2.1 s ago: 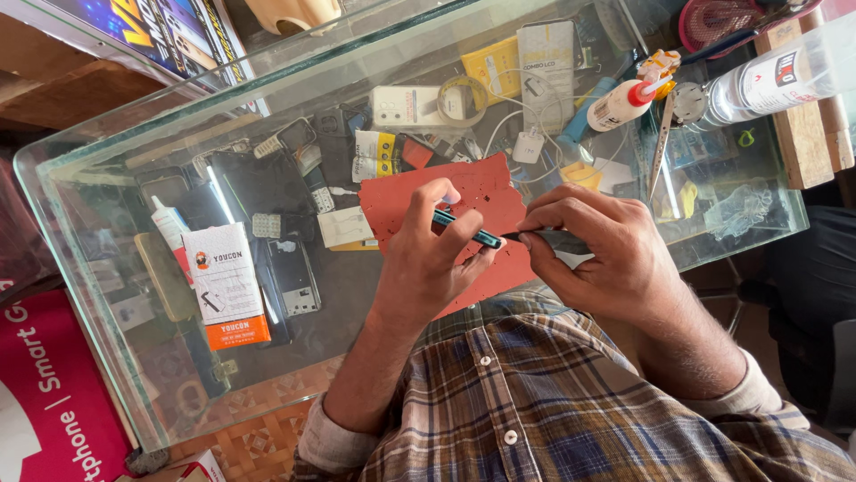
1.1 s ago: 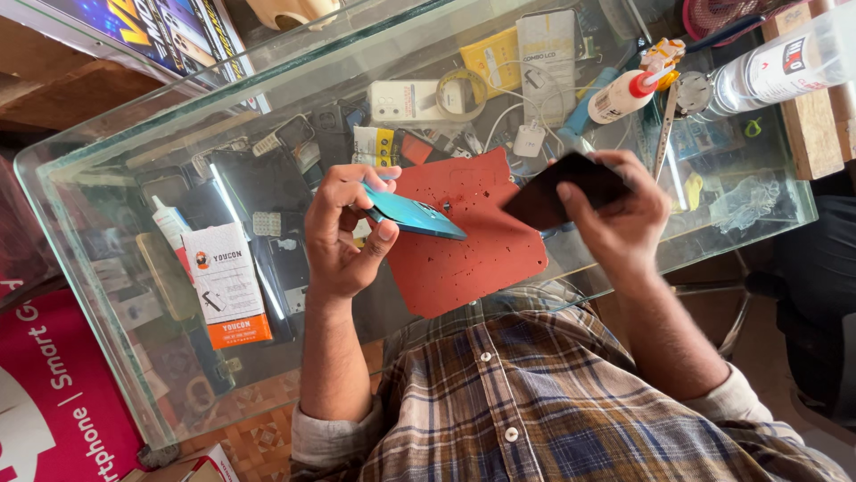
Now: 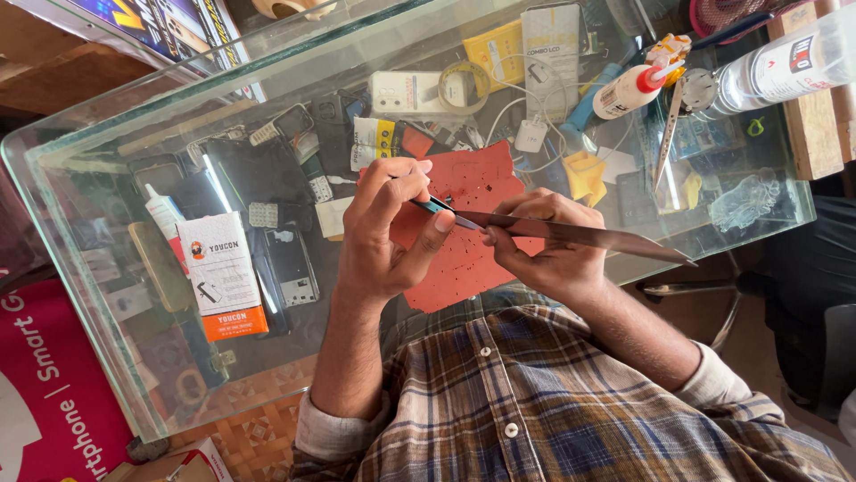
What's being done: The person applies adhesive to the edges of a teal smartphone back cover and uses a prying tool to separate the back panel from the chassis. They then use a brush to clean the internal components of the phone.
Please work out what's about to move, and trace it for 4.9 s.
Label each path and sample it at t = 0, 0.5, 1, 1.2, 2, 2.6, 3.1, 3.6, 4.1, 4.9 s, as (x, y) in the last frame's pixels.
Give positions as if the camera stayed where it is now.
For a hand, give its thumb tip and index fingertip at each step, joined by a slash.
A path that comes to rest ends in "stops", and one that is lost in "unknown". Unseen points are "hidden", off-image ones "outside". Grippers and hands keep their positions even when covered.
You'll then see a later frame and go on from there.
teal smartphone body: (441, 212) (444, 211) (448, 219) (447, 217) (419, 235) (418, 236) (413, 227) (411, 225) (417, 224) (428, 221)
teal phone back cover with black inner side: (444, 209) (447, 207) (450, 216) (450, 215) (423, 230) (422, 231) (417, 221) (414, 218) (419, 216) (430, 212)
black 6D plastic card: (575, 234) (586, 239) (575, 269) (567, 280) (497, 342) (488, 347) (496, 322) (493, 303) (500, 300) (502, 320)
left hand: (452, 213)/(429, 188) (473, 221)/(441, 195) (472, 230)/(444, 207) (469, 225)/(443, 202) (442, 256)/(408, 238) (440, 260)/(403, 247) (427, 243)/(386, 224) (422, 234)/(381, 216) (408, 227)/(370, 212) (414, 224)/(374, 202)
right hand: (491, 230)/(510, 220) (476, 230)/(482, 217) (480, 241)/(482, 228) (477, 240)/(479, 227) (462, 287)/(454, 251) (456, 289)/(457, 264) (464, 276)/(461, 243) (466, 271)/(461, 239) (484, 272)/(473, 233) (491, 289)/(490, 246)

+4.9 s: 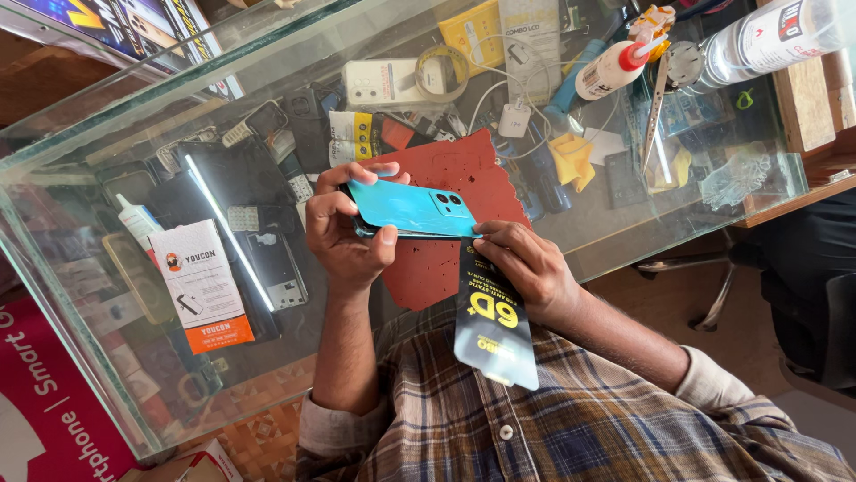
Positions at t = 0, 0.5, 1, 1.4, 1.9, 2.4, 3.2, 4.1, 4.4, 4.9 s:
teal smartphone body: (412, 218) (416, 218) (405, 208) (400, 205) (396, 198) stops
teal phone back cover with black inner side: (413, 209) (417, 209) (406, 197) (401, 191) (397, 186) (397, 185) (397, 180) stops
black 6D plastic card: (494, 313) (476, 310) (494, 309) (492, 297) (524, 286) (526, 265) (512, 287) (491, 287) (506, 284) (511, 271)
left hand: (397, 222)/(354, 202) (408, 224)/(368, 206) (375, 202)/(343, 184) (363, 191)/(335, 175) (352, 177)/(330, 160) (352, 178)/(329, 158) (358, 176)/(335, 146) (400, 181)/(350, 160) (399, 179)/(351, 154) (394, 182)/(348, 147)
right hand: (481, 282)/(478, 239) (480, 275)/(473, 239) (484, 259)/(481, 232) (485, 254)/(478, 230) (471, 222)/(477, 220) (478, 224)/(476, 214) (487, 248)/(471, 216) (482, 250)/(472, 214) (483, 247)/(476, 218) (484, 242)/(475, 213)

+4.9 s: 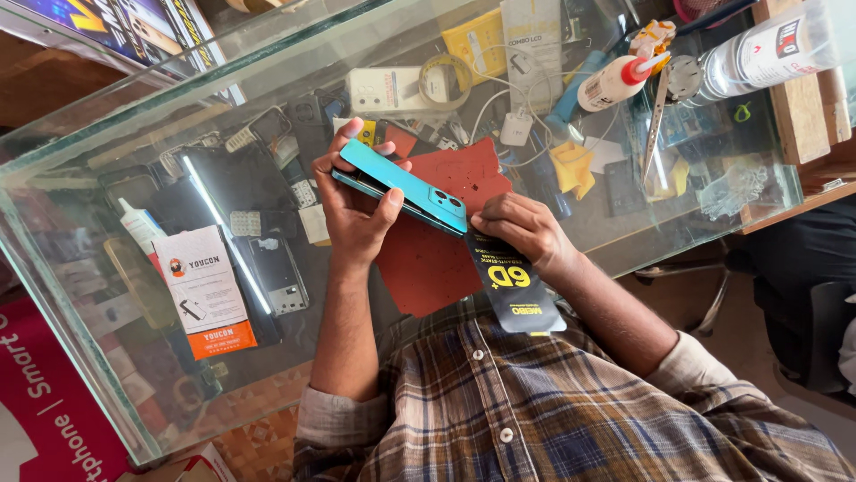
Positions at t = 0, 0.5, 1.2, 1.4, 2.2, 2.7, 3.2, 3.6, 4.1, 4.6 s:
teal smartphone body: (400, 199) (400, 199) (401, 198) (402, 197) (401, 199) (400, 201) (405, 207) (418, 209) (414, 211) (408, 181)
teal phone back cover with black inner side: (404, 183) (404, 183) (405, 182) (406, 181) (406, 182) (407, 181) (416, 187) (427, 187) (418, 186) (415, 182)
black 6D plastic card: (512, 278) (519, 260) (507, 271) (511, 276) (498, 259) (564, 217) (533, 161) stops
left hand: (398, 189)/(353, 154) (399, 189)/(353, 153) (398, 186)/(353, 150) (398, 186)/(354, 155) (398, 187)/(357, 153) (397, 188)/(358, 157) (407, 199)/(367, 163) (425, 208)/(386, 169) (418, 209)/(383, 172) (377, 187)/(368, 151)
right hand: (486, 249)/(477, 220) (475, 230)/(485, 223) (491, 242)/(481, 216) (496, 242)/(487, 217) (494, 228)/(484, 209) (516, 198)/(523, 191) (537, 236)/(525, 165) (480, 226)/(474, 196) (479, 225)/(471, 203) (549, 197)/(548, 118)

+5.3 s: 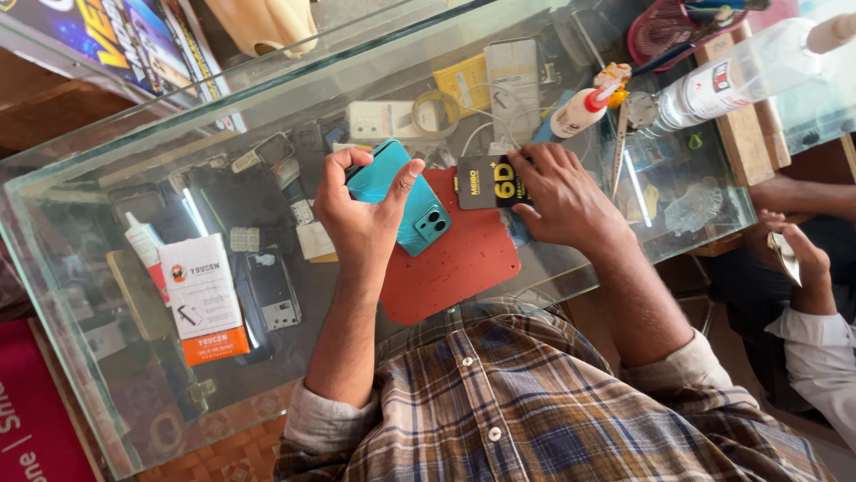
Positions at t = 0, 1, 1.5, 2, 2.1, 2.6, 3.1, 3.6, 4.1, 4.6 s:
teal smartphone body: (401, 195) (414, 202) (428, 205) (420, 209) (418, 213) (404, 211) (405, 210) (406, 210) (411, 211) (402, 210)
teal phone back cover with black inner side: (399, 198) (412, 206) (426, 212) (418, 216) (415, 220) (397, 220) stops
black 6D plastic card: (512, 179) (538, 125) (541, 111) (511, 144) (500, 146) (482, 177) (471, 169) (475, 189) (478, 197) (481, 199)
left hand: (420, 163)/(368, 162) (425, 174)/(388, 169) (440, 196)/(415, 180) (435, 188)/(409, 180) (434, 184)/(400, 182) (394, 182)/(368, 184) (392, 184)/(372, 185) (395, 184)/(375, 182) (401, 183)/(382, 182) (388, 187)/(370, 185)
right hand: (518, 211)/(513, 152) (486, 196)/(498, 172) (467, 185)/(479, 169) (447, 192)/(449, 179) (442, 200)/(445, 183) (443, 223)/(444, 207) (435, 228)/(442, 209) (444, 236)/(448, 213) (454, 241)/(456, 216) (447, 246)/(449, 228)

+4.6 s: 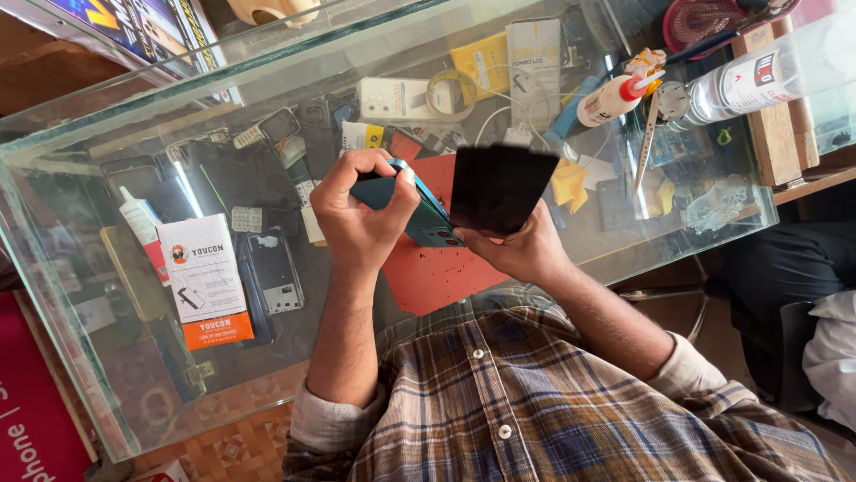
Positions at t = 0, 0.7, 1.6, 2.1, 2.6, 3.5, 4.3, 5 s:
teal smartphone body: (419, 198) (409, 193) (407, 187) (410, 186) (410, 184) (391, 198) (410, 251) (436, 257)
teal phone back cover with black inner side: (409, 210) (400, 209) (400, 213) (402, 214) (404, 215) (390, 238) (491, 167) (506, 131)
black 6D plastic card: (499, 189) (494, 191) (466, 182) (515, 187) (506, 219) (499, 155) (528, 188) (528, 188)
left hand: (405, 172)/(386, 170) (395, 171)/(378, 166) (391, 175)/(377, 163) (386, 173)/(376, 160) (392, 177)/(384, 160) (342, 208)/(338, 172) (363, 243)/(368, 240) (410, 282)/(421, 257)
right hand: (460, 236)/(463, 218) (460, 239)/(456, 220) (467, 239)/(468, 223) (471, 234)/(474, 214) (472, 237)/(480, 231) (509, 213)/(548, 174) (530, 153)/(506, 144) (514, 182)/(506, 131)

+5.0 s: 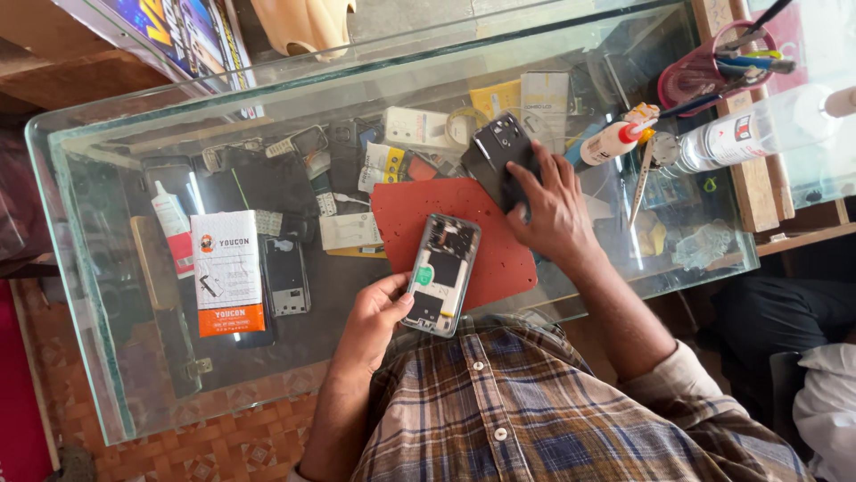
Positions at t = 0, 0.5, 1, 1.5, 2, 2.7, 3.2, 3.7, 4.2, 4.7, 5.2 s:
teal smartphone body: (440, 274) (446, 260) (464, 248) (465, 253) (462, 236) (454, 235) (459, 234) (462, 233) stops
teal phone back cover with black inner side: (515, 163) (535, 142) (525, 134) stops
black 6D plastic card: (490, 177) (493, 169) (497, 148) (509, 159) stops
thin green-handled tool: hidden hidden hidden hidden hidden hidden (759, 47) (783, 73) (811, 104) (745, 38) (745, 38)
left hand: (413, 295)/(426, 274) (440, 292)/(444, 274) (481, 285)/(468, 279) (451, 281)/(444, 210) (466, 271)/(423, 216) (456, 269)/(416, 215) (460, 266)/(421, 213) (465, 265)/(423, 211) stops
right hand: (518, 210)/(514, 164) (499, 216)/(507, 173) (528, 186)/(515, 164) (558, 227)/(562, 221) (765, 128)/(768, 112) (742, 72)/(710, 57) (733, 65)/(723, 50) unknown

